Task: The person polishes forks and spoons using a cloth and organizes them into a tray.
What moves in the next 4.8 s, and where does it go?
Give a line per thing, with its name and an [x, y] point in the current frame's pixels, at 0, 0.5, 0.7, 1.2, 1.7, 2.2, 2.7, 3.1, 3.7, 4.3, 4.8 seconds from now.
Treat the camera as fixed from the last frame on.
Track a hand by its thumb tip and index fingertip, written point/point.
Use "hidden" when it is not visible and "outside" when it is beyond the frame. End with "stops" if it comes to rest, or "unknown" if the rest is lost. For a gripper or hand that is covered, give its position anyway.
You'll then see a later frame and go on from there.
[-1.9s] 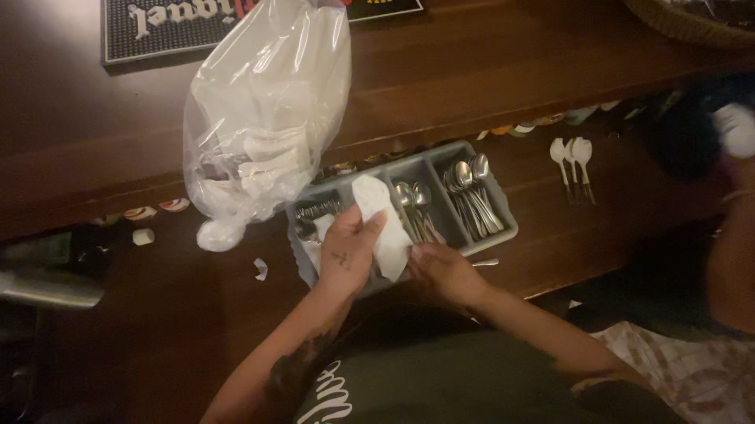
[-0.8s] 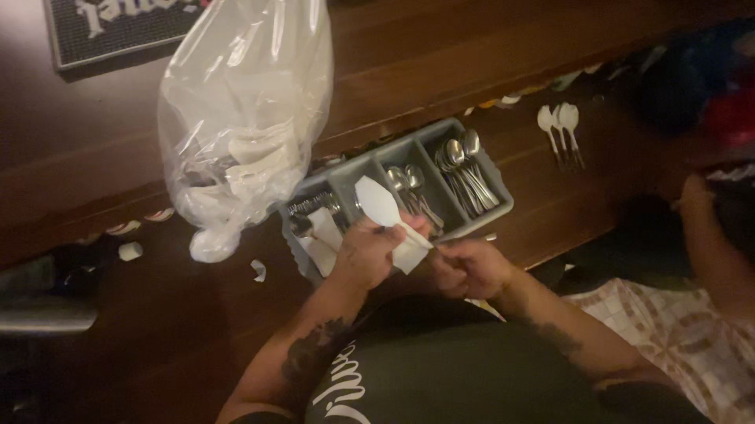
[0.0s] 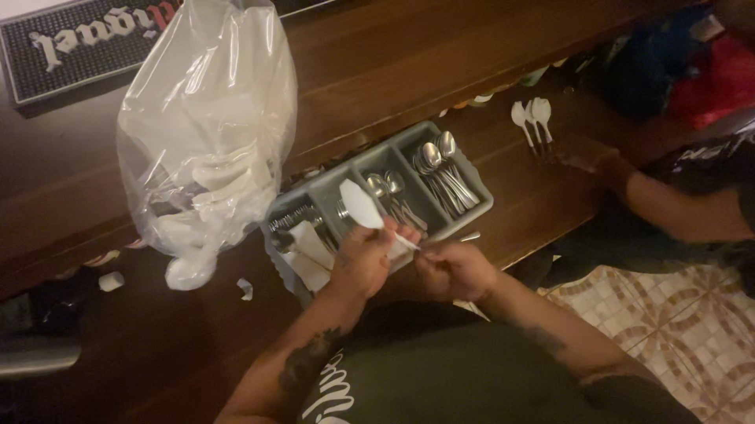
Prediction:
napkin-wrapped cutlery: [387, 232] [378, 234] [374, 238] [372, 245] [366, 258] [365, 261] [384, 253] [416, 232] [526, 177] stops
left hand: [389, 229]/[393, 225] [376, 228]/[383, 228] [372, 232]/[377, 232] [377, 242]/[385, 242] [369, 244]/[384, 257] [364, 251]/[379, 252] [385, 250]/[401, 256] [409, 258]/[404, 246] [362, 319]/[324, 303] [358, 337]/[325, 331] [359, 312]/[336, 298]
right hand: [422, 257]/[413, 272] [407, 262]/[409, 258] [404, 261]/[405, 261] [408, 268]/[403, 276] [401, 269]/[395, 281] [394, 280]/[388, 281] [410, 267]/[402, 260] [440, 246]/[437, 236] [521, 183]/[534, 180] [432, 209]/[429, 197] [392, 218]/[389, 215]

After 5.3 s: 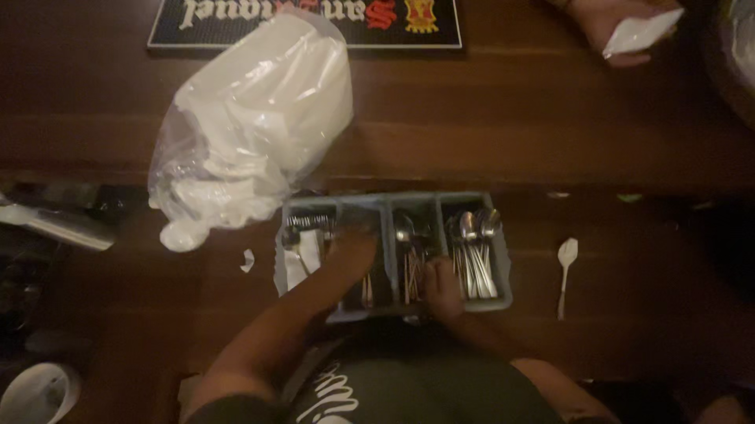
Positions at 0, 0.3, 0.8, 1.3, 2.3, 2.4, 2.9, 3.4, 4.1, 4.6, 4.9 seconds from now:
metal fork: hidden hidden hidden [363, 265] [349, 261] [345, 263] [378, 255] [361, 264] [341, 271] [355, 228] [354, 229]
metal spoon: [422, 259] [425, 259] [419, 257] [378, 267] [345, 254] [341, 258] [375, 253] [357, 259] [335, 267] hidden hidden
white paper napkin: [303, 256] [303, 256] [303, 256] [303, 256] [303, 256] [303, 256] [310, 254] [307, 253] [281, 264] [322, 257] [334, 258]
metal spoon: [300, 258] [300, 258] [300, 258] [300, 258] [300, 258] [300, 258] [346, 239] [329, 250] [314, 256] [307, 255] [302, 255]
left hand: [371, 256]/[372, 238] [372, 227]/[372, 221] [373, 222]/[379, 210] [357, 238]/[357, 229] [302, 273]/[302, 270] [309, 274]/[307, 270] [312, 263]/[306, 265] [298, 264]/[297, 262] [269, 270]/[275, 270] [324, 283]/[319, 274] [322, 277]/[300, 250]
right hand: [428, 266]/[430, 267] [427, 263]/[431, 263] [418, 265]/[421, 253] [383, 277]/[371, 267] [332, 286]/[352, 272] [334, 290]/[344, 275] [359, 276]/[363, 266] [346, 293]/[353, 280] [329, 284]/[340, 264] [339, 267]/[340, 259] [350, 264]/[354, 250]

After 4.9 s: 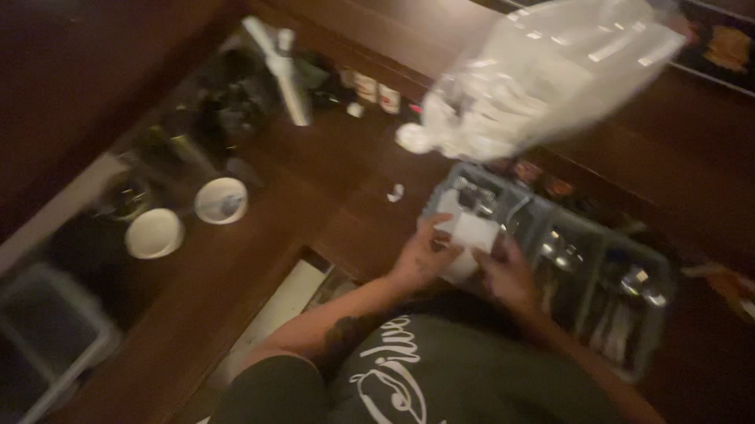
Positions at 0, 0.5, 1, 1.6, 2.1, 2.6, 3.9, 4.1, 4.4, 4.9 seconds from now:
metal fork: [504, 224] [503, 224] [526, 241] [557, 263] [551, 266] [549, 265] [545, 259] [545, 256] [544, 258] [574, 269]
white paper napkin: [472, 239] [473, 253] [493, 271] [515, 284] [515, 287] [513, 289] [515, 282] [515, 279] [517, 281] [538, 284]
white paper napkin: [449, 210] [449, 210] [449, 210] [449, 210] [449, 210] [449, 210] [419, 183] [503, 241] [510, 251] [480, 237]
left hand: [459, 250]/[448, 215] [459, 268]/[457, 227] [468, 260]/[462, 224] [485, 269]/[487, 237] [490, 269]/[492, 232] [490, 270]/[488, 235] [400, 202]/[414, 195] [472, 246]/[488, 244] [492, 248]/[510, 257] [454, 219]/[463, 210]
right hand: [478, 252]/[484, 242] [470, 251]/[472, 238] [498, 267]/[499, 254] [517, 283]/[517, 268] [520, 287]/[525, 274] [517, 286]/[518, 275] [520, 278]/[517, 264] [517, 273]/[513, 257] [516, 275]/[511, 260] [540, 274]/[537, 270]

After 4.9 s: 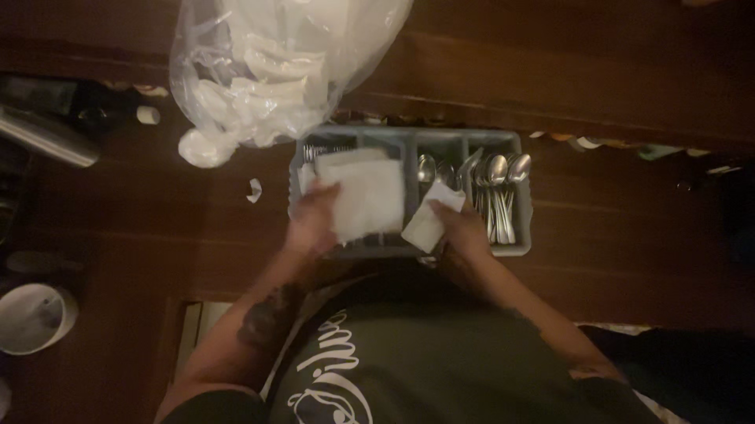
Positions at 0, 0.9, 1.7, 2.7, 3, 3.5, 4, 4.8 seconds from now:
metal fork: [461, 185] [443, 182] [448, 185] [410, 226] [406, 221] [422, 227] [419, 229] [402, 239]
metal spoon: hidden hidden hidden [405, 221] [404, 218] [422, 227] [419, 229] [402, 239]
white paper napkin: [432, 217] [414, 221] [401, 215] [382, 210] [377, 207] [411, 218] [422, 209] [380, 224]
white paper napkin: [363, 196] [398, 188] [383, 181] [370, 191] [373, 203] [395, 234] [402, 222] [374, 232]
left hand: [334, 187]/[341, 173] [393, 196]/[406, 177] [382, 199]/[391, 187] [361, 176]/[383, 178] [373, 179]/[384, 173] [433, 204]/[430, 118] [418, 206]/[420, 115] [392, 207]/[397, 117]
right hand: [435, 203]/[433, 199] [421, 206]/[416, 195] [431, 206]/[426, 198] [422, 241]/[403, 234] [414, 235]/[396, 224] [445, 214]/[455, 179] [448, 190]/[455, 163] [417, 232]/[401, 197]

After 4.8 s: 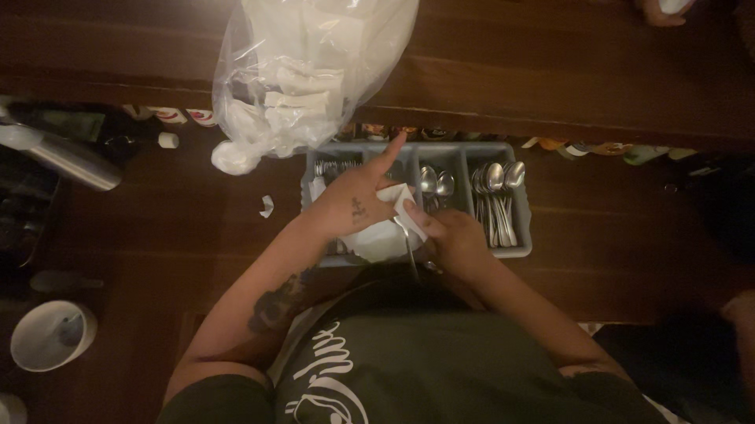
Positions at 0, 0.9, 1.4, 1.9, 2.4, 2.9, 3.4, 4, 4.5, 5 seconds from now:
white paper napkin: [387, 230] [398, 220] [397, 231] [420, 231] [409, 227] [386, 196] [397, 207] [388, 227] [383, 227] [379, 226]
white paper napkin: [382, 236] [391, 227] [392, 236] [420, 233] [409, 230] [386, 196] [397, 207] [388, 227] [383, 227] [379, 226]
left hand: [398, 212]/[400, 130] [407, 212]/[409, 131] [391, 207]/[403, 200] [422, 219]/[416, 219] [415, 210]/[411, 216] [376, 176]/[383, 186] [391, 194]/[396, 203] [383, 213]/[389, 227] [376, 222]/[383, 209] [375, 213]/[373, 222]
right hand: [422, 238]/[405, 204] [426, 217]/[425, 190] [426, 200]/[429, 192] [427, 208]/[432, 201] [418, 220]/[419, 194] [405, 239]/[402, 252] [412, 207]/[414, 200] [409, 250]/[393, 217] [415, 222]/[406, 207] [579, 306]/[592, 305]

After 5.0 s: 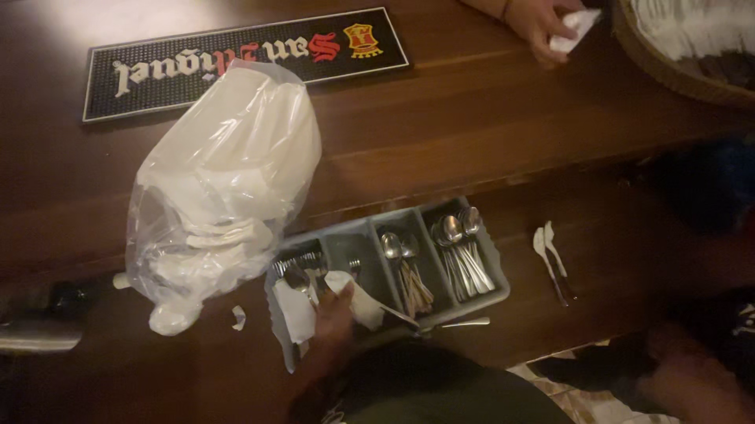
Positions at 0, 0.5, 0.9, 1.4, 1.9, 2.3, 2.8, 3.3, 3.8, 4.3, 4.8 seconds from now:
metal fork: [396, 313] [411, 312] [418, 318] [417, 311] [419, 315] [419, 321] [419, 326] [410, 321] [406, 316] [408, 314] [414, 314]
metal spoon: [396, 313] [411, 312] [418, 318] [417, 311] [419, 315] [419, 321] [419, 326] [410, 321] [406, 316] [408, 314] [414, 314]
white paper napkin: [357, 299] [374, 294] [387, 300] [395, 302] [394, 310] [386, 303] [388, 311] [373, 294] [371, 285] [372, 284] [374, 291]
white paper napkin: [357, 299] [374, 294] [387, 300] [395, 302] [394, 310] [386, 303] [388, 311] [373, 294] [371, 285] [372, 284] [374, 291]
left hand: [348, 290]/[351, 295] [364, 297]/[368, 277] [381, 285]/[387, 299] [392, 293]/[398, 291] [390, 299]/[398, 287] [390, 301]/[396, 293] [399, 312]/[404, 306] [396, 310]/[395, 309] [392, 307]/[386, 303] [403, 309]/[406, 312] [405, 300]/[419, 307]
right hand: [564, 331]/[578, 323] [495, 320]/[490, 300] [420, 326]/[416, 339] [426, 321]/[419, 338] [431, 324]/[432, 341] [429, 336]/[430, 337] [430, 344]/[439, 356] [422, 346]/[423, 358] [429, 338]/[429, 354] [428, 335]/[428, 347] [432, 328]/[431, 319]

